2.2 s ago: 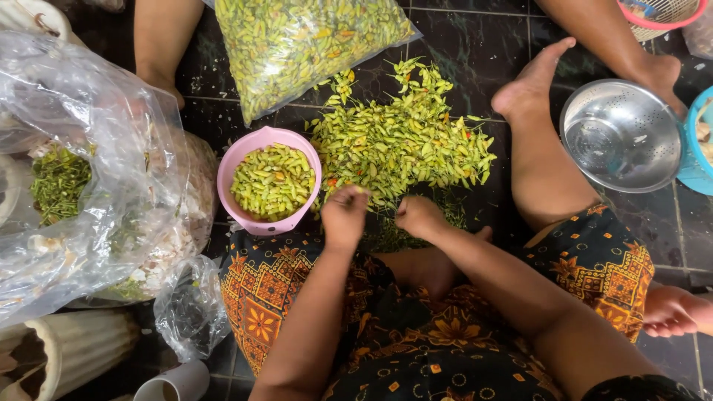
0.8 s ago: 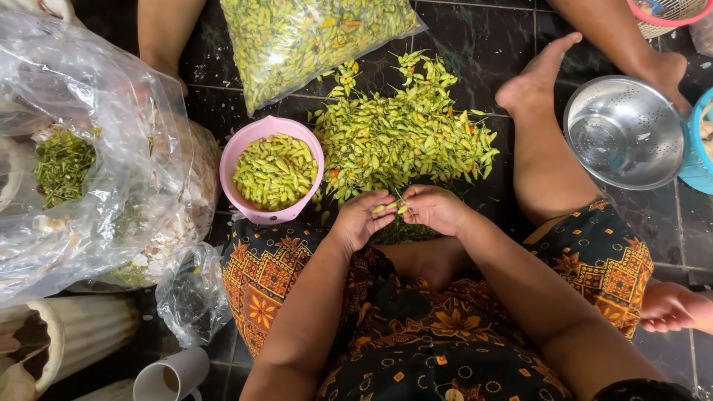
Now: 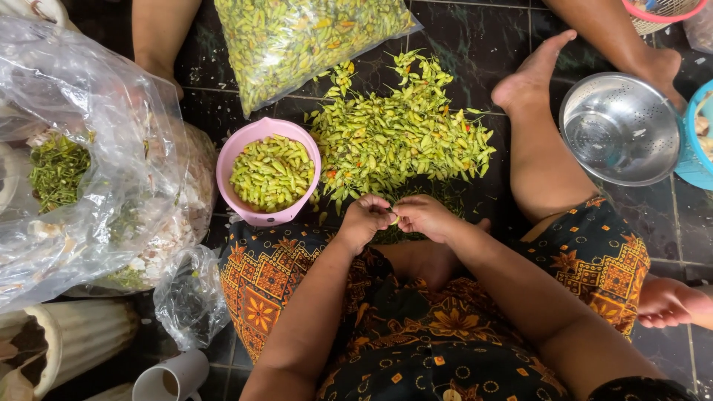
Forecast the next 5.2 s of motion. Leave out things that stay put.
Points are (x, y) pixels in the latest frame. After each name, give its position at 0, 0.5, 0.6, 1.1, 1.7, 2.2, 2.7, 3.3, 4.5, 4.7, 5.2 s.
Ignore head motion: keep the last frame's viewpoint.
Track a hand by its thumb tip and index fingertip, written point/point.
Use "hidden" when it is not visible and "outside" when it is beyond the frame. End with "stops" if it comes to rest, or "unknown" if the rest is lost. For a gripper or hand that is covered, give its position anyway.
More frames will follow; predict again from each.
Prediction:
small bunch of green chilies: hidden hidden hidden hidden hidden (387, 200) (391, 209) (396, 211) (395, 209) (304, 167) hidden
left hand: (396, 217)/(389, 207) (395, 211)/(388, 206) (396, 212)/(389, 206) (292, 163)/(287, 158) (353, 187)/(350, 176) (387, 203)/(386, 201) (382, 203)/(386, 206) (394, 209)/(389, 207) (396, 209)/(392, 204) (309, 170)/(303, 163) (358, 193)/(353, 174)
right hand: (394, 210)/(393, 212) (394, 203)/(390, 206) (396, 203)/(395, 208) (419, 212)/(417, 209) (365, 179)/(364, 174) (392, 191)/(392, 195) (398, 202)/(394, 201) (398, 203)/(393, 200) (400, 205)/(400, 209) (417, 211)/(412, 213) (366, 174)/(373, 161)

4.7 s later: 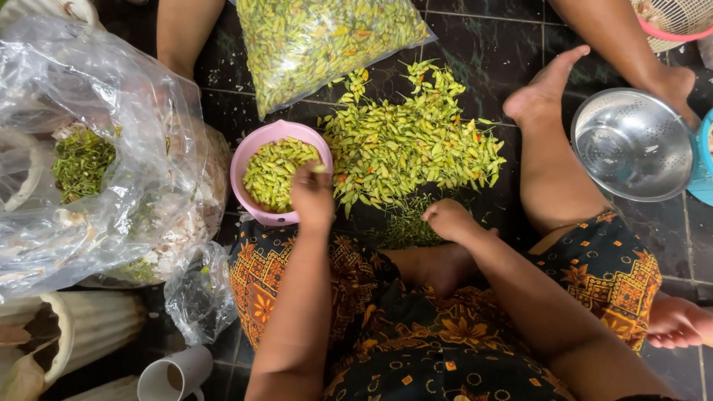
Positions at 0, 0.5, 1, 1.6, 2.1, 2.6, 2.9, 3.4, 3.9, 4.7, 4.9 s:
small bunch of green chilies: hidden hidden hidden (370, 221) (389, 209) (372, 207) (367, 205) (359, 202) (386, 208) hidden hidden
left hand: (324, 171)/(318, 163) (371, 195)/(367, 177) (381, 191)/(387, 202) (368, 195)/(377, 203) (391, 200)/(389, 209) (355, 182)/(368, 192) (350, 186)/(364, 196) (339, 182)/(351, 187) (385, 208)/(381, 205) (312, 177)/(301, 159) (322, 183)/(314, 167)
right hand: (428, 216)/(423, 219) (379, 177)/(386, 165) (393, 194)/(402, 191) (394, 182)/(394, 173) (395, 207)/(396, 207) (385, 213)/(387, 203) (376, 213)/(377, 206) (373, 208)/(379, 216) (390, 207)/(388, 204) (397, 179)/(403, 172) (396, 171)/(402, 164)

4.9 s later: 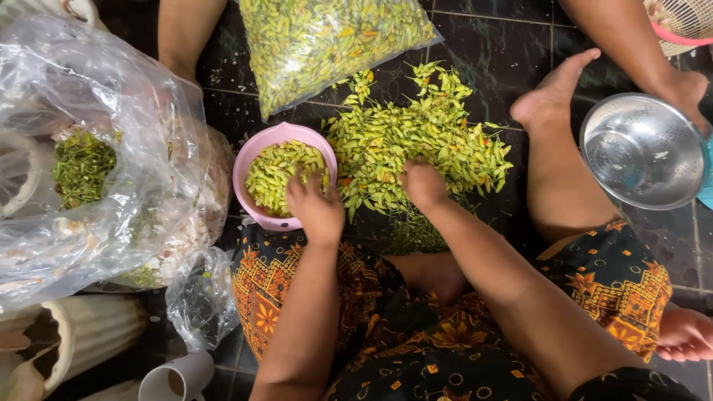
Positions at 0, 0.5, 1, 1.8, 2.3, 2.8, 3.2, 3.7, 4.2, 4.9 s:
small bunch of green chilies: hidden (401, 214) (407, 218) (417, 226) (382, 217) (409, 215) (386, 219) (397, 218) (375, 211) (390, 209)
left hand: (329, 187)/(321, 170) (397, 208)/(391, 207) (386, 207)/(389, 203) (417, 228)/(416, 224) (386, 202)/(387, 202) (411, 217)/(411, 210) (389, 202)/(390, 205) (399, 209)/(396, 211) (372, 199)/(377, 199) (391, 205)/(385, 207)
right hand: (403, 175)/(409, 167) (407, 218)/(404, 218) (412, 183)/(411, 171) (422, 221)/(423, 226) (414, 190)/(416, 190) (416, 205)/(417, 211) (416, 215)/(416, 214) (401, 217)/(401, 213) (397, 189)/(392, 190) (397, 213)/(401, 211)

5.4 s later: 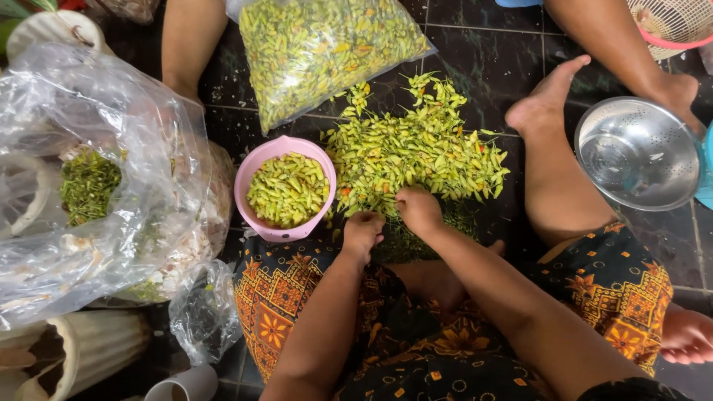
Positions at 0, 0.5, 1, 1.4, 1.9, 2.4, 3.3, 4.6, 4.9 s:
left hand: (382, 220)/(379, 217) (387, 219)/(389, 218) (365, 204)/(360, 192) (396, 223)/(394, 219) (368, 211)/(372, 209) (396, 227)/(393, 221) (390, 209)/(388, 215) (304, 187)/(290, 170) (361, 212)/(357, 199)
right hand: (398, 202)/(398, 199) (398, 215)/(400, 215) (391, 199)/(390, 193) (395, 217)/(397, 220) (391, 200)/(387, 194) (395, 211)/(399, 218) (398, 219)/(397, 222) (399, 208)/(397, 206) (378, 210)/(377, 204)

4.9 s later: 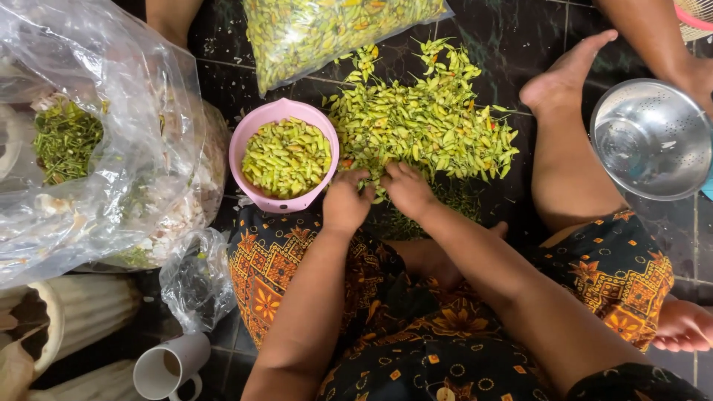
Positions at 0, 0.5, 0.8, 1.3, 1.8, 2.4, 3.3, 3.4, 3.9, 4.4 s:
small bunch of green chilies: hidden (387, 194) (375, 196) (393, 204) (395, 198) (397, 191) (412, 211) (412, 204) hidden hidden
left hand: (370, 188)/(366, 174) (388, 193)/(381, 188) (369, 186)/(367, 181) (398, 204)/(390, 196) (370, 180)/(371, 186) (400, 195)/(392, 196) (417, 219)/(414, 212) (416, 212)/(411, 204) (353, 167)/(352, 149) (406, 198)/(399, 198)
right hand: (386, 187)/(385, 181) (387, 201)/(392, 207) (384, 199)/(384, 193) (395, 209)/(398, 214) (395, 183)/(386, 177) (406, 198)/(401, 198) (414, 202)/(418, 206) (419, 204)/(422, 205) (403, 186)/(408, 182) (403, 199)/(404, 198)

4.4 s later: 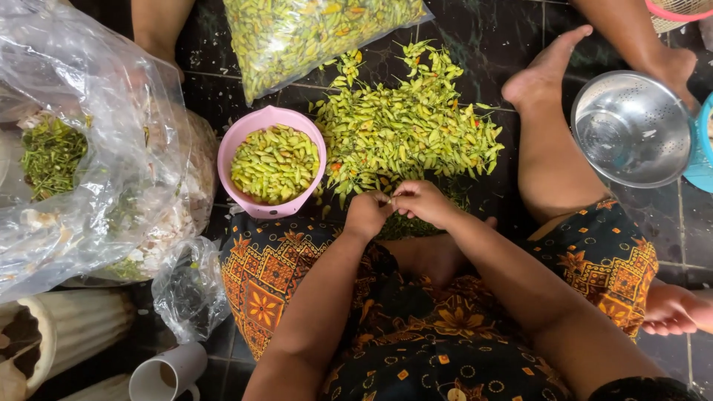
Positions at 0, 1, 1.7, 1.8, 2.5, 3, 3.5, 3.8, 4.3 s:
small bunch of green chilies: (390, 200) (396, 212) (366, 199) (365, 199) (373, 192) (365, 200) (389, 207) (381, 212) (367, 205)
left hand: (395, 202)/(389, 202) (397, 207)/(387, 205) (364, 189)/(366, 191) (364, 190)/(366, 191) (372, 188)/(369, 191) (353, 176)/(362, 185) (393, 206)/(384, 209) (392, 199)/(389, 205) (376, 190)/(377, 191)
right hand: (392, 203)/(393, 202) (399, 216)/(399, 219) (391, 191)/(393, 187) (393, 192)/(396, 188) (386, 193)/(395, 193) (377, 192)/(376, 189) (397, 209)/(399, 211) (394, 207)/(395, 214) (390, 206)/(389, 203)

